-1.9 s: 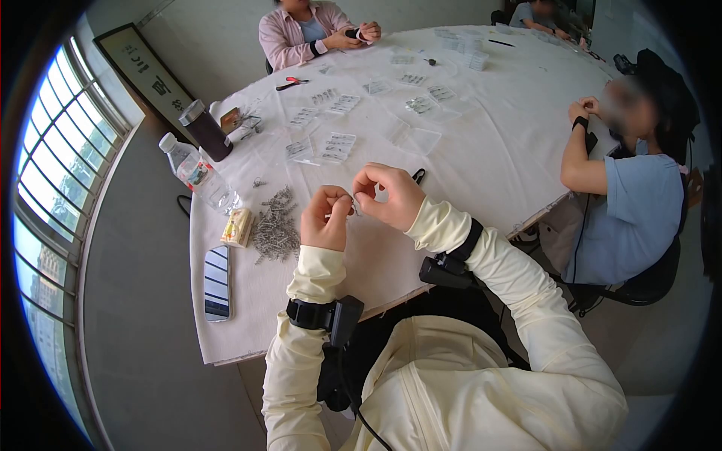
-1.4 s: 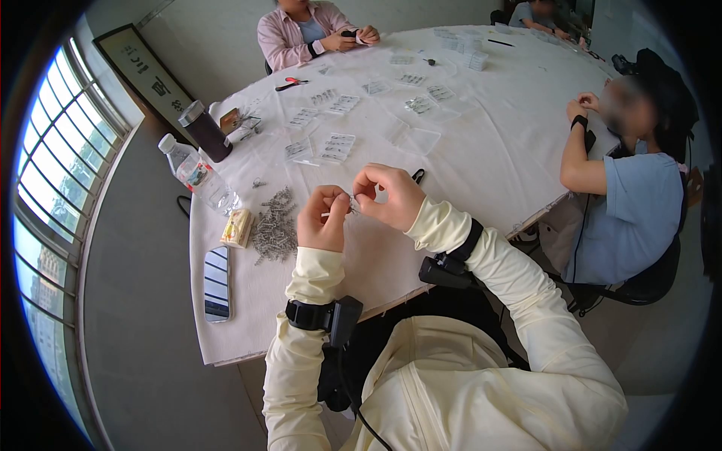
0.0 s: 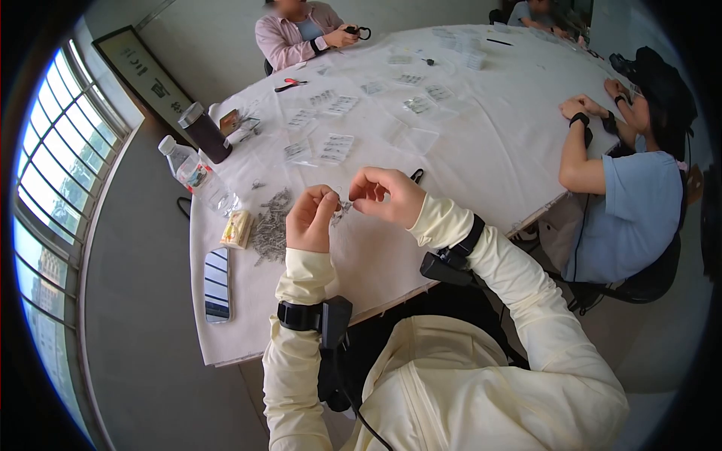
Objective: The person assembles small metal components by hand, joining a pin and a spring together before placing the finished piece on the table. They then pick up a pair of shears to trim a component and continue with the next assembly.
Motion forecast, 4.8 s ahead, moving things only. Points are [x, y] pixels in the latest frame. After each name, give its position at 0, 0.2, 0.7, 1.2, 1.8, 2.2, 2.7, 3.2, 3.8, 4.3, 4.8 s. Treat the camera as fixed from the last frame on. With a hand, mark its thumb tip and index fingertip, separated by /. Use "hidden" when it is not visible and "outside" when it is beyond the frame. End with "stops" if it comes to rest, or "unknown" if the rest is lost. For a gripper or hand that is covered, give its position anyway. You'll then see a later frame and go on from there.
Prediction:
small metal pin and spring assembly: [343, 207] [337, 210] [339, 206] [340, 207] [341, 206] [343, 200] [346, 194] stops
right hand: [357, 204]/[356, 198] [347, 221]/[349, 207] [352, 207]/[345, 206] [353, 204]/[347, 216] [352, 204]/[341, 206] [357, 188]/[351, 194] [352, 186]/[354, 190] [353, 194]/[356, 189] stops

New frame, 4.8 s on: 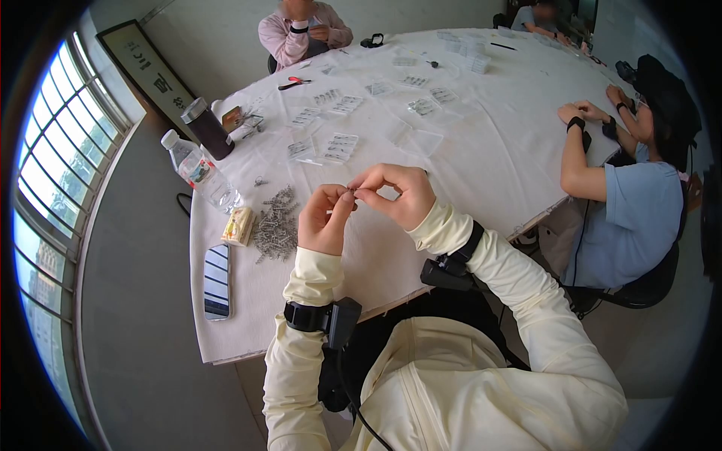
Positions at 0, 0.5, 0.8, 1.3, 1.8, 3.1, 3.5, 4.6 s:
left hand: [349, 196]/[351, 197] [347, 196]/[349, 195] [346, 196]/[348, 195] [350, 198]/[351, 194] [349, 197]/[351, 194] [334, 193]/[339, 191] stops

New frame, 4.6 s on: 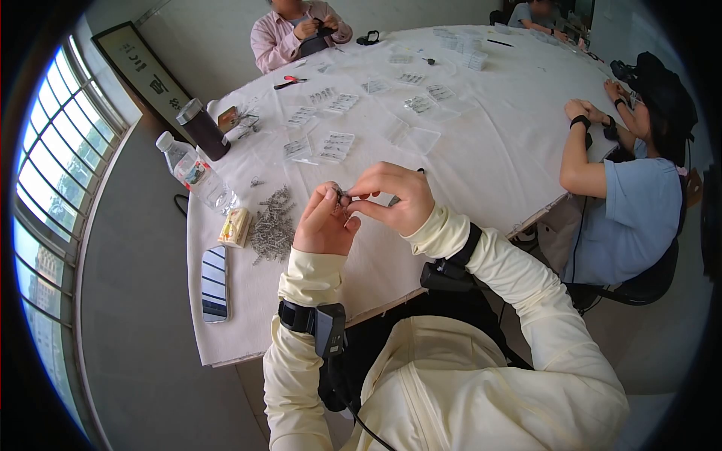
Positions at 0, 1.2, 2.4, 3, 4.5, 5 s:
left hand: [328, 192]/[334, 188] [330, 194]/[333, 190] [344, 196]/[347, 196] [340, 194]/[346, 196] [340, 194]/[343, 196] [347, 196]/[348, 198]
right hand: [356, 205]/[354, 192] [362, 189]/[352, 194] [357, 194]/[354, 195] [356, 196]/[354, 195] [359, 191]/[354, 188] [361, 188]/[363, 187]

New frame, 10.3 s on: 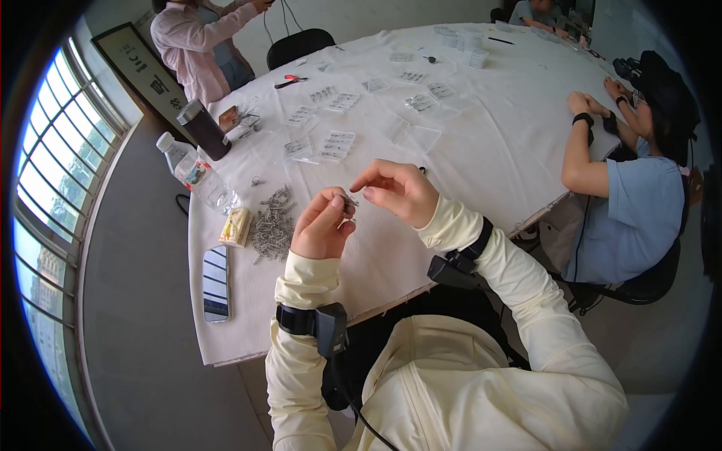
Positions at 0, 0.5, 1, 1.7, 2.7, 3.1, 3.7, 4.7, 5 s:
left hand: [336, 200]/[343, 194] [341, 200]/[348, 198] [344, 201]/[351, 199] [341, 199]/[347, 197] [343, 203]/[351, 197] [348, 205]/[352, 200] [346, 204]/[348, 202] [350, 204]/[350, 204] [354, 205]/[353, 203]
right hand: [368, 192]/[358, 191] [363, 200]/[362, 200] [368, 187]/[372, 193] [363, 204]/[360, 199] [367, 194]/[368, 190] stops

